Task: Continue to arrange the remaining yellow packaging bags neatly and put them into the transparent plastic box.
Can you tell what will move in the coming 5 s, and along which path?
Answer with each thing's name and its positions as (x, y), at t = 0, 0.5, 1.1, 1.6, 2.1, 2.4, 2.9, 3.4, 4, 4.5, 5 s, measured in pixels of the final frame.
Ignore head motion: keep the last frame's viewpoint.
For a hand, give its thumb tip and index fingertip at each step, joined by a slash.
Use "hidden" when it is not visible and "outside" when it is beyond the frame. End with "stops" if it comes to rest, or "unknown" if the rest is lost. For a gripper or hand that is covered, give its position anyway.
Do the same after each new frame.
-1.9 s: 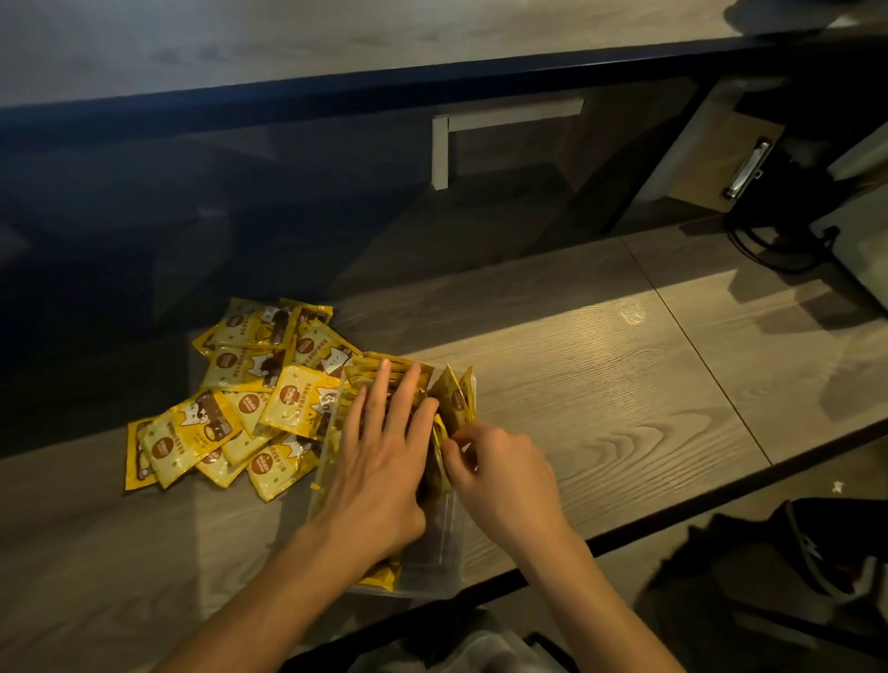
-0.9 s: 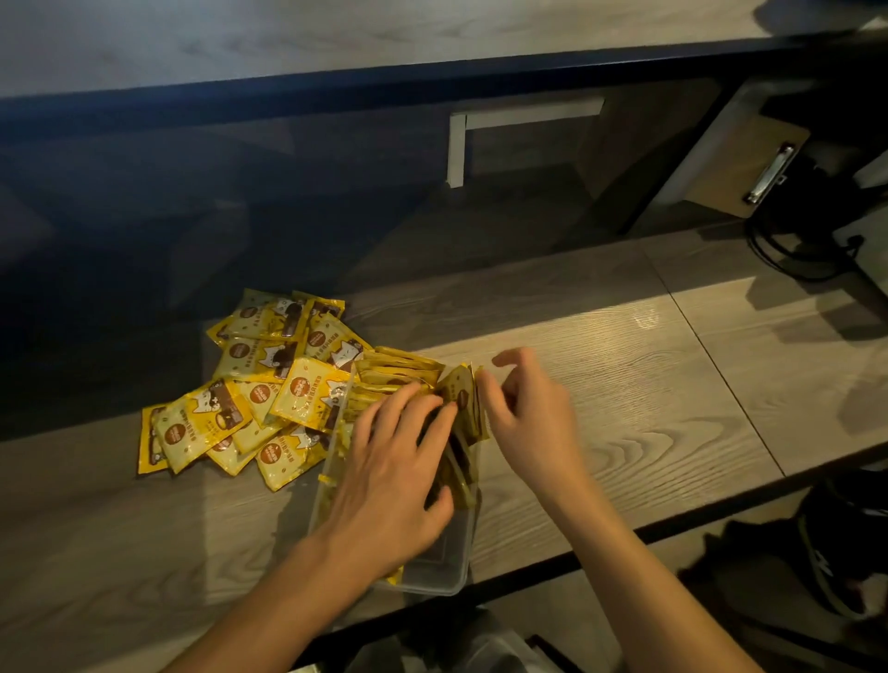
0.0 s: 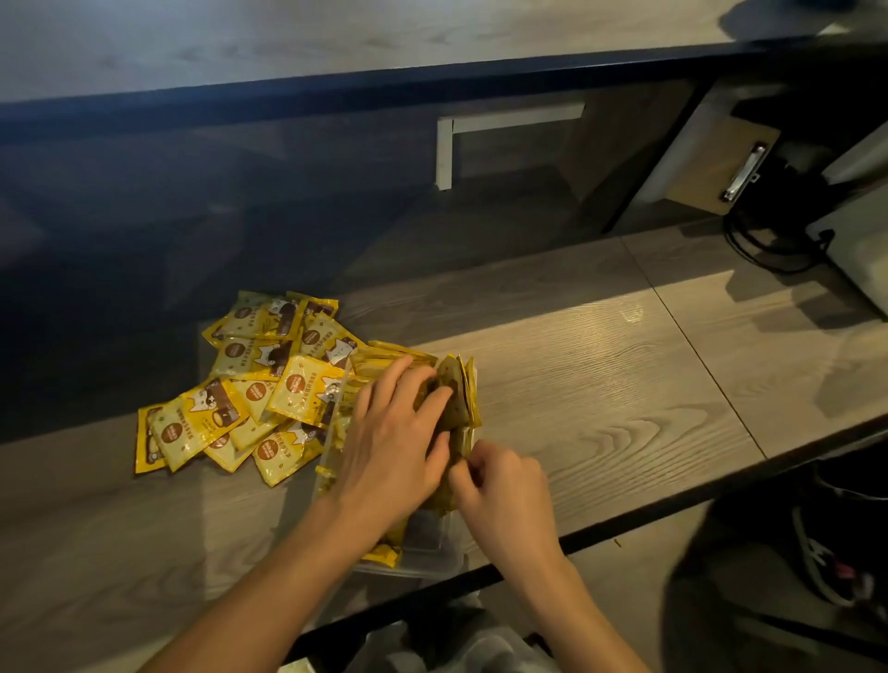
yellow snack packet: (305, 390) (305, 390) (305, 390) (305, 390) (317, 388) (282, 362) (207, 352) (189, 360) (193, 361) hidden hidden
yellow snack packet: (261, 316) (261, 316) (261, 316) (261, 316) (261, 316) (261, 316) (260, 311) (261, 315) (278, 286) (183, 358) (189, 390)
left hand: (444, 438)/(443, 393) (460, 402)/(473, 351) (457, 406)/(470, 359) (324, 360)/(330, 339) (280, 397)/(270, 362) (294, 379)/(284, 369) (199, 332)/(206, 338) (170, 350)/(175, 352) (194, 358)/(196, 361) (169, 342)/(173, 341) (165, 372)/(166, 367)
right hand: (454, 461)/(465, 487) (457, 465)/(464, 483) (452, 456)/(472, 474) (350, 354)/(368, 357) (320, 317)/(327, 308) (313, 298)/(323, 286) (268, 297)/(276, 285) (260, 334)/(276, 284) (275, 274)/(287, 269) (209, 359)/(221, 352) (324, 347)/(349, 317)

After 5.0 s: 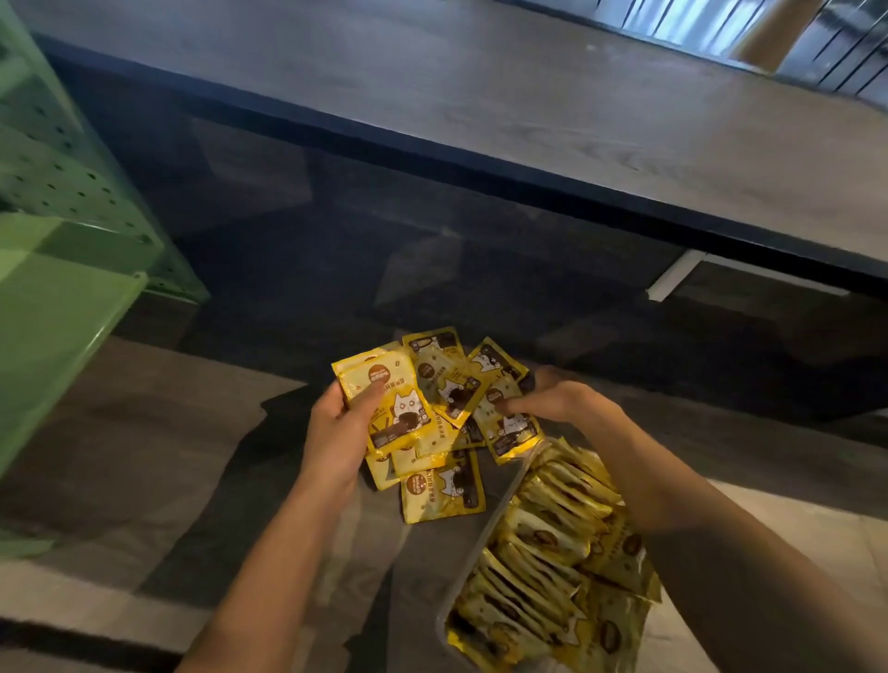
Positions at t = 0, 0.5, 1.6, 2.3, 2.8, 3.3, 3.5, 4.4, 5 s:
yellow snack packet: (384, 398) (419, 395) hidden hidden hidden hidden hidden hidden hidden
yellow snack packet: (505, 419) (544, 372) (415, 405) (444, 395) (512, 388) hidden hidden (598, 507) (630, 533)
yellow snack packet: (497, 362) (497, 362) (487, 362) (504, 343) (553, 386) (601, 454) (633, 492) (624, 516) hidden
left hand: (380, 376)/(378, 370) (415, 371)/(412, 370) (397, 380)/(405, 379) (422, 366)/(430, 367) (504, 352)/(514, 351) (611, 409)/(613, 419) (647, 447)/(649, 453) (577, 443)/(583, 452) (619, 470)/(617, 477)
right hand: (495, 406)/(519, 383) (539, 357)/(558, 345) (493, 352)/(501, 326) (516, 327)/(519, 315) (575, 400)/(576, 408) (620, 454)/(638, 418) (665, 470)/(661, 444) (610, 551)/(639, 520) (673, 518)/(672, 484)

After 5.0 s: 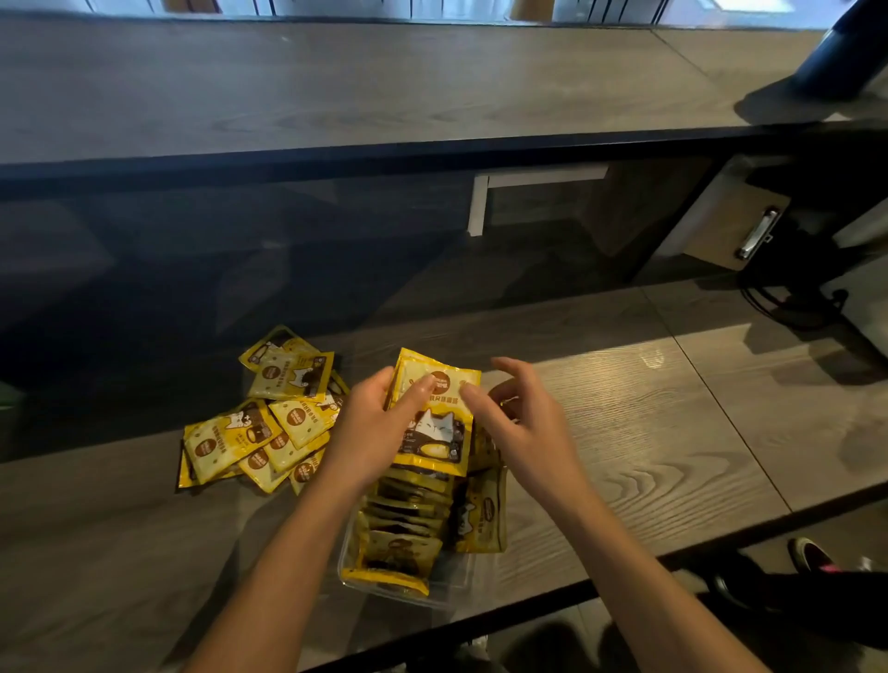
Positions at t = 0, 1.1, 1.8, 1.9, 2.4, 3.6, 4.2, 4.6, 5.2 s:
yellow snack packet: hidden hidden hidden hidden (412, 446) (424, 473) (426, 464) (452, 465) (438, 454)
yellow snack packet: hidden (404, 437) (425, 466) (443, 488) (515, 543) (470, 527) hidden hidden hidden
yellow snack packet: (434, 412) (482, 463) hidden hidden hidden hidden hidden hidden hidden
left hand: (430, 372)/(438, 380) (384, 375)/(397, 391) (413, 402)/(421, 410) (437, 414)/(442, 415) (403, 430)/(420, 422) (416, 462)/(428, 442) (419, 455)/(430, 437) (442, 463)/(446, 424) (424, 449)/(431, 421)
right hand: (462, 386)/(478, 366) (454, 509)/(466, 495) (463, 469)/(483, 425) (453, 462)/(470, 428) (525, 540)/(540, 545) (462, 546)/(454, 519) (473, 482)/(472, 489) (512, 440)/(496, 414) (497, 497)/(482, 459)

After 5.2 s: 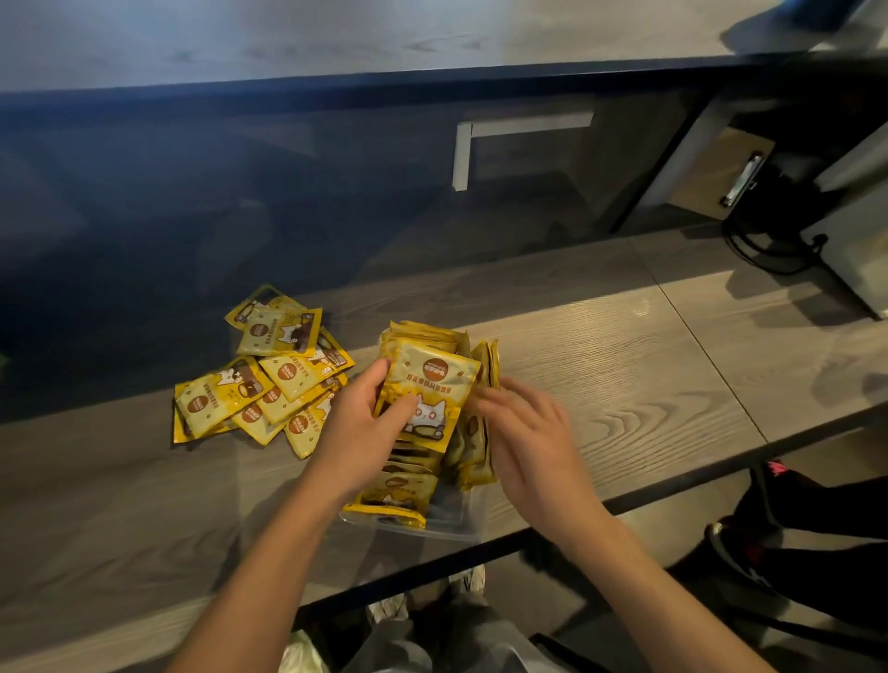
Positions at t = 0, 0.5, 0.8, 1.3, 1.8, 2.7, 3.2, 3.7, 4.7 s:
yellow snack packet: (429, 394) (502, 324) (485, 355) (464, 361) (464, 373) hidden hidden hidden hidden
yellow snack packet: (280, 332) (280, 332) (280, 332) (280, 332) (280, 332) (280, 332) (279, 335) (231, 327) (206, 392)
yellow snack packet: (222, 395) (222, 395) (222, 395) (222, 395) (222, 395) (222, 395) (200, 396) hidden hidden
left hand: (415, 389)/(421, 363) (431, 335)/(427, 319) (458, 392)/(444, 371) (461, 410)/(456, 397) (466, 414)/(457, 395) (284, 357)/(287, 343) (253, 364)/(254, 360) (216, 320)/(229, 323) (188, 372)/(209, 377)
right hand: (487, 431)/(472, 397) (511, 317)/(517, 322) (492, 351)/(498, 340) (458, 344)/(473, 319) (464, 358)/(468, 341) (290, 315)/(298, 299) (284, 344)/(304, 295) (245, 316)/(253, 321) (306, 353)/(301, 339)

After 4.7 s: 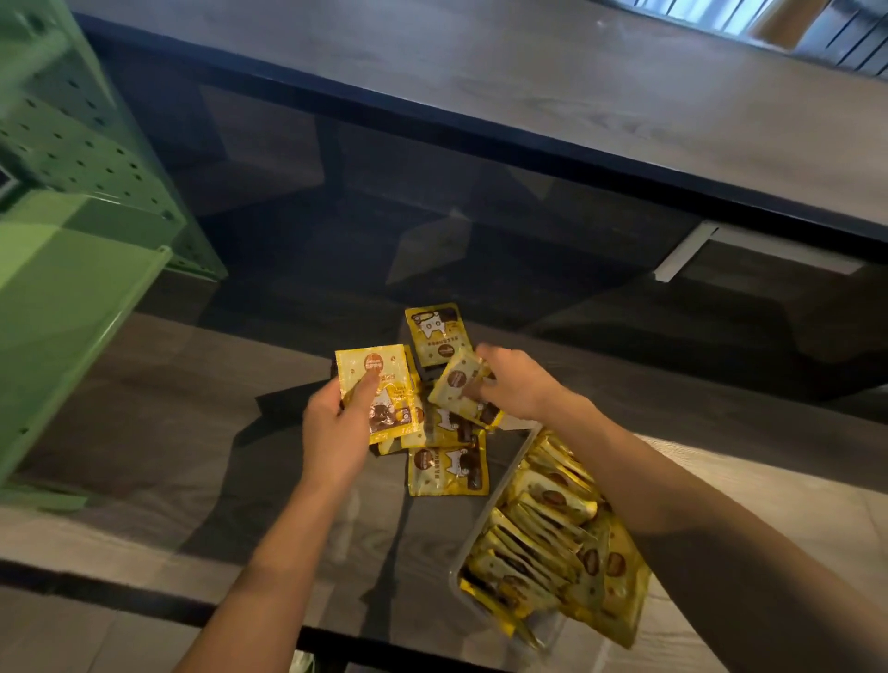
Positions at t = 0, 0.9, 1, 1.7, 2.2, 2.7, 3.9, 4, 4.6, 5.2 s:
yellow snack packet: (469, 387) (349, 396) (346, 398) (369, 393) hidden hidden hidden hidden hidden hidden
yellow snack packet: (447, 425) (432, 417) (430, 416) (442, 376) (393, 395) (366, 398) hidden hidden hidden hidden
yellow snack packet: (447, 463) (447, 463) (447, 463) (447, 463) (447, 463) (448, 469) (543, 462) (565, 483) (644, 631) (618, 666)
left hand: (374, 368)/(385, 379) (353, 386)/(358, 383) (350, 388)/(356, 385) (372, 382)/(373, 376) (392, 371)/(396, 369) (354, 373)/(365, 378) (505, 402)/(523, 425) (566, 440)/(556, 452) (677, 635)/(691, 570) (568, 668)/(594, 585)
right hand: (464, 387)/(465, 371) (432, 411)/(438, 369) (431, 429)/(440, 375) (438, 364)/(431, 352) (403, 382)/(403, 378) (433, 456)/(450, 423) (558, 426)/(551, 413) (595, 451)/(608, 417) (662, 636)/(684, 616) outside

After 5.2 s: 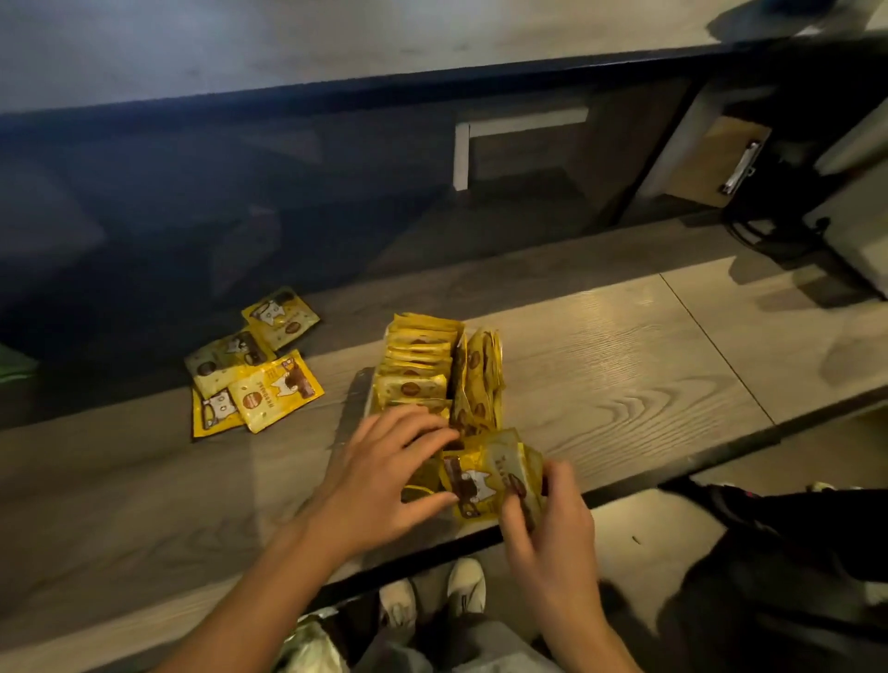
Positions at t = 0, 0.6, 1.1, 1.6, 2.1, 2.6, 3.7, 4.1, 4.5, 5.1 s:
yellow snack packet: (493, 477) (487, 478) (476, 469) (464, 463) hidden hidden hidden hidden hidden hidden
left hand: (457, 501)/(457, 433) (465, 488)/(492, 413) (458, 490)/(475, 438) (441, 483)/(464, 440) (448, 432)/(448, 382) (441, 429)/(446, 372) (397, 391)/(394, 358) (406, 413)/(401, 384) (303, 389)/(285, 341) (243, 362)/(217, 343)
right hand: (499, 494)/(510, 478) (489, 473)/(485, 436) (470, 460)/(477, 446) (466, 488)/(477, 450) (452, 461)/(475, 405) (448, 452)/(469, 386) (455, 417)/(457, 383) (454, 417)/(457, 381) (316, 356)/(313, 323) (280, 397)/(272, 351)

